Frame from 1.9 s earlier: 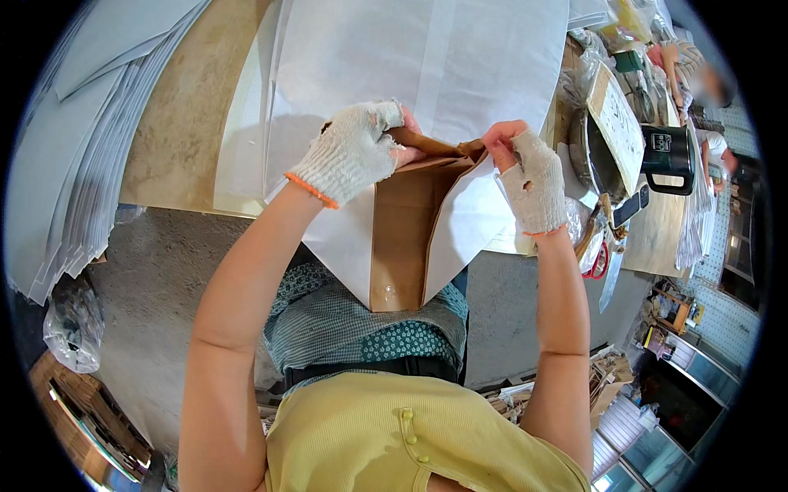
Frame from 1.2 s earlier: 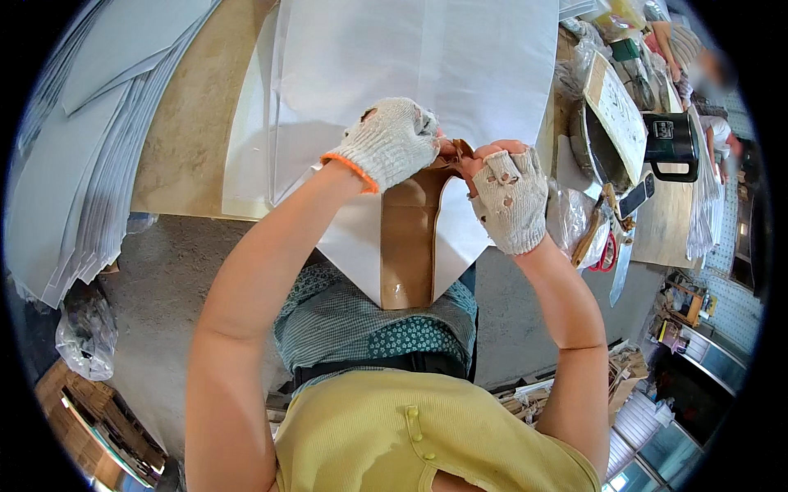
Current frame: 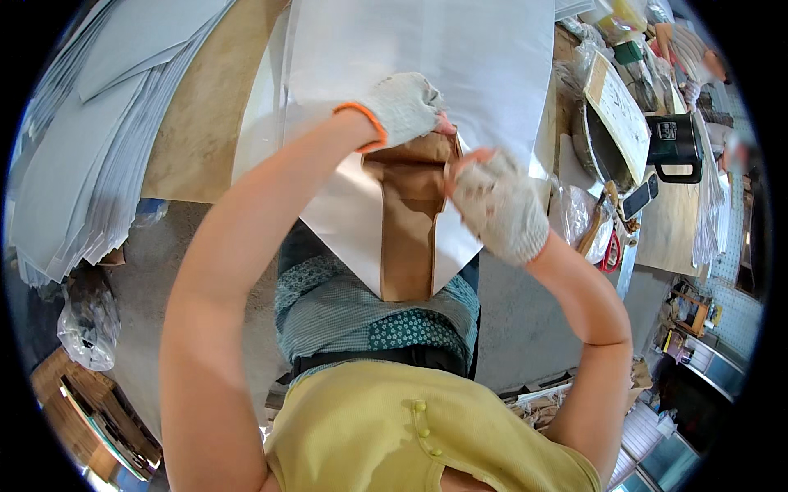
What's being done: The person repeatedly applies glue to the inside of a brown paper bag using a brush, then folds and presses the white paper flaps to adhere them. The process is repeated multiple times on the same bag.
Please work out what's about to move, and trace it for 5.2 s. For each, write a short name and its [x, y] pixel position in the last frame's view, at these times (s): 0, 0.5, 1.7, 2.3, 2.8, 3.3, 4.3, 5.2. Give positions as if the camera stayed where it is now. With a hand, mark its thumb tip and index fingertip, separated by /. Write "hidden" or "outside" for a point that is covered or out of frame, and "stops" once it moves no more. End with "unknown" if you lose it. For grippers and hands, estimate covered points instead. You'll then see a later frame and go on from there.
white paper bag with brown lining: [419, 74] [415, 97] [426, 102] [448, 75] [450, 82] [418, 95] [434, 114] [407, 121]
wooden-handled glue brush: [597, 224] [597, 224] [597, 224] [647, 183] [629, 190] [547, 164] [512, 207] [446, 100]
left hand: [439, 118]/[432, 114] [370, 181]/[368, 169] [365, 202]/[369, 173] [339, 220]/[344, 184] [350, 234]/[363, 208] [360, 220]/[360, 165] [399, 147]/[386, 137] [424, 160]/[395, 102]
right hand: [456, 204]/[451, 191] [464, 208]/[464, 202] [482, 231]/[480, 216] [637, 182]/[635, 182] [633, 182]/[625, 187] [554, 158]/[537, 161] [498, 208]/[503, 210] [472, 103]/[450, 91]

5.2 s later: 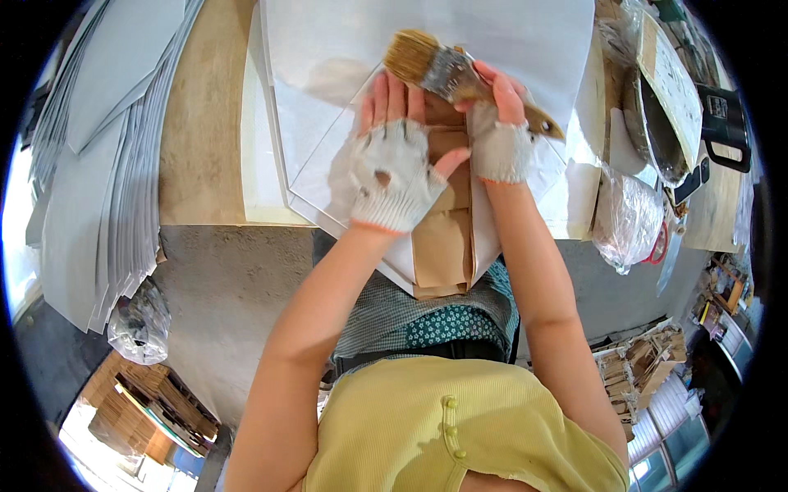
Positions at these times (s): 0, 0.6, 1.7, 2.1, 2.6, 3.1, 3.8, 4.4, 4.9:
white paper bag with brown lining: [425, 105] [423, 76] [429, 67] [423, 65] [418, 61] [418, 97] [421, 82] [432, 89] [425, 67]
wooden-handled glue brush: [468, 84] [507, 136] [472, 254] [440, 221] [491, 137] [457, 111] [455, 221] [502, 223] [453, 288]
left hand: [451, 149]/[407, 84] [382, 195]/[379, 138] [408, 141]/[396, 122] [415, 128]/[396, 115] [404, 124]/[400, 112] [442, 162]/[384, 92] [370, 131]/[367, 76] [367, 104]/[368, 70] [375, 133]/[361, 83]
right hand: [501, 76]/[474, 60] [537, 129]/[501, 116] [485, 276]/[475, 269] [442, 215]/[437, 198] [509, 156]/[484, 140] [482, 129]/[454, 108] [465, 223]/[450, 209] [505, 234]/[511, 236] [461, 283]/[461, 275]

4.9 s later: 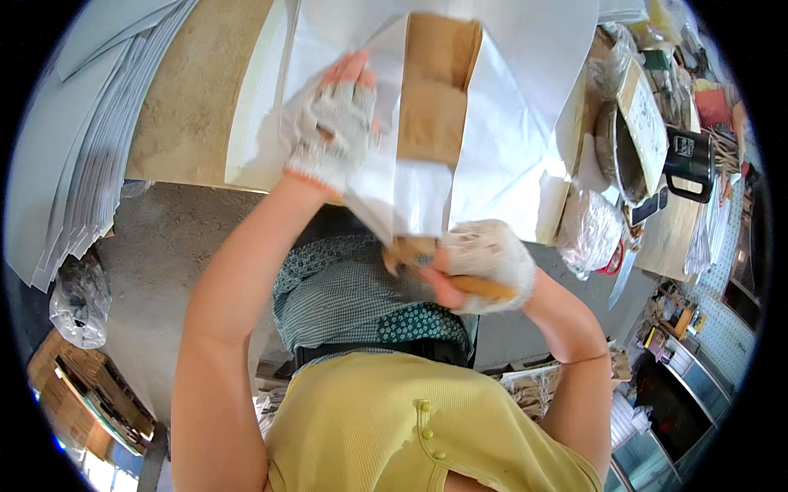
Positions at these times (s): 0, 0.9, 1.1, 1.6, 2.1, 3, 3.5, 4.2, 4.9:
white paper bag with brown lining: [437, 68] [462, 53] [458, 51] [434, 68] [435, 87] [422, 83] [431, 78] [455, 65] hidden
wooden-handled glue brush: [443, 273] [419, 117] [606, 176] [611, 222] stops
white paper bag with brown lining: hidden hidden hidden hidden hidden [414, 259] [414, 259] [414, 259] [430, 46]
left hand: [372, 120]/[375, 68] [350, 146]/[348, 105] [345, 141]/[353, 102] [344, 115]/[343, 80] [338, 185]/[368, 155] [376, 156]/[366, 151] [418, 183]/[425, 143] [401, 206]/[395, 148] [147, 28]/[160, 19]
right hand: [448, 270]/[450, 262] [431, 121]/[430, 110] [582, 172]/[594, 151] [508, 137]/[509, 113] [503, 182]/[491, 143] [466, 161]/[475, 158] [454, 171]/[464, 155] [417, 202]/[427, 153] [509, 162]/[508, 155]

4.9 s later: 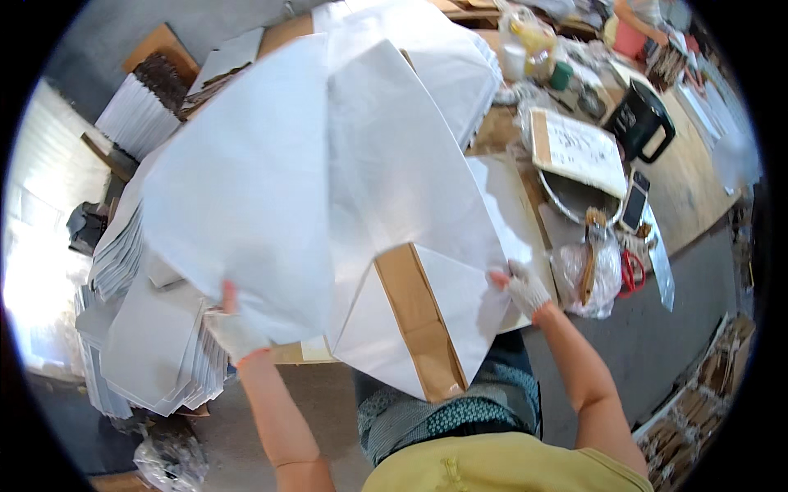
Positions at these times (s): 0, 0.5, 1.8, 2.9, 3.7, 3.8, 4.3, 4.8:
white paper bag with brown lining: [246, 197] [191, 218] [205, 232] stops
white paper bag with brown lining: [400, 228] [405, 203] [408, 151] [418, 247] [417, 249] [417, 248] [416, 245] [416, 242]
left hand: [229, 275]/[231, 266] [209, 261]/[209, 262] [320, 223]/[316, 218] [427, 351]/[422, 300] [404, 294]/[388, 268] [404, 294]/[389, 266] [410, 293]/[392, 258] [403, 274]/[400, 260]
right hand: [494, 275]/[497, 268] [516, 278]/[518, 271] [513, 181]/[525, 164] [459, 341]/[429, 299] [410, 280]/[410, 278] [409, 280]/[408, 279] [408, 279]/[404, 279] [422, 313]/[418, 300]

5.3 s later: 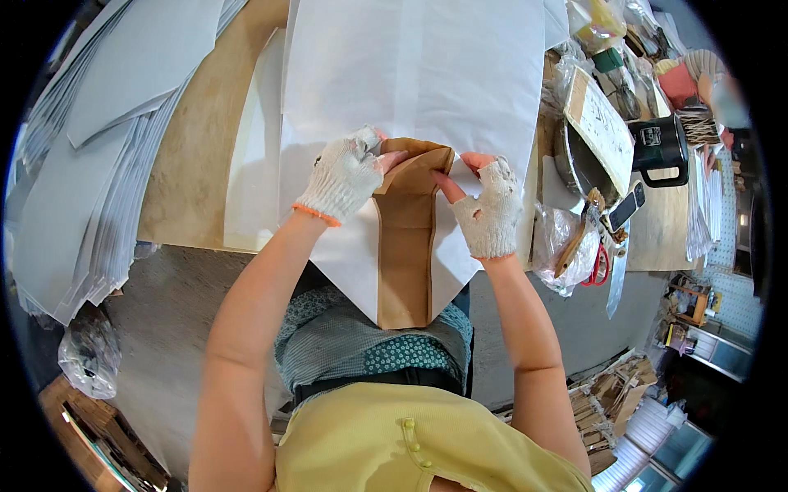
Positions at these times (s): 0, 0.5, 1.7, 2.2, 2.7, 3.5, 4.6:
white paper bag with brown lining: [412, 123] [411, 125] [411, 130] [411, 130] [412, 130] [406, 125] [405, 157]
left hand: [401, 154]/[382, 155] [405, 155]/[387, 157] [402, 161]/[389, 157] [398, 163]/[392, 159] [420, 184]/[425, 175] [404, 178]/[403, 153] [361, 259]/[369, 240]
right hand: [443, 180]/[465, 162] [455, 175]/[467, 157] [444, 187]/[455, 145] [450, 178]/[463, 146] [466, 192]/[465, 186] [432, 247]/[430, 239] [468, 230]/[472, 227]

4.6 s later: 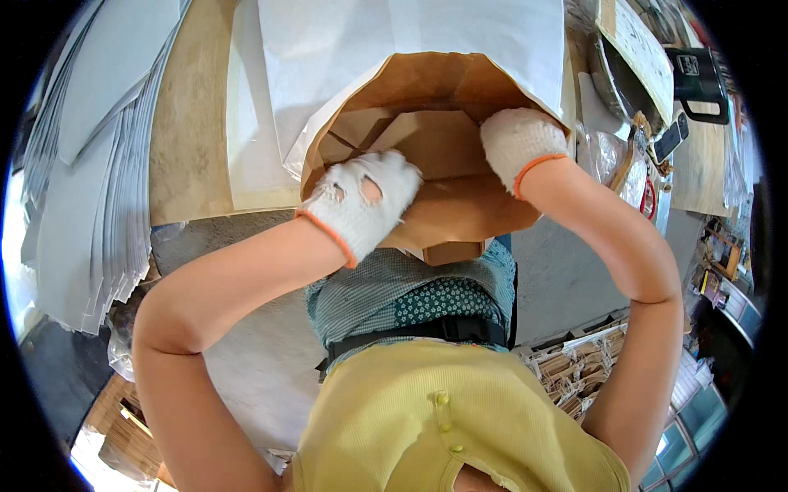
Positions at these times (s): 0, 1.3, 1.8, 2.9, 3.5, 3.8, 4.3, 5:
wooden-handled glue brush: [633, 150] [626, 161] [650, 117] [513, 125] [514, 164] [550, 111] [439, 67] [462, 87]
white paper bag with brown lining: [419, 80] [410, 24] [425, 26] [393, 59] [417, 66] [411, 56] [383, 78] [388, 71]
left hand: [383, 199]/[390, 177] [338, 202]/[334, 172] [339, 201]/[340, 177] [391, 181]/[358, 110] [390, 107]/[371, 100] [374, 105]/[363, 97] [352, 152]/[294, 103] [350, 177]/[384, 155]
right hand: [502, 156]/[506, 153] [629, 173]/[623, 149] [654, 105]/[648, 111] [518, 113]/[512, 114] [496, 165]/[506, 163] [573, 95]/[544, 83] [474, 64]/[449, 56] [489, 73]/[455, 68]

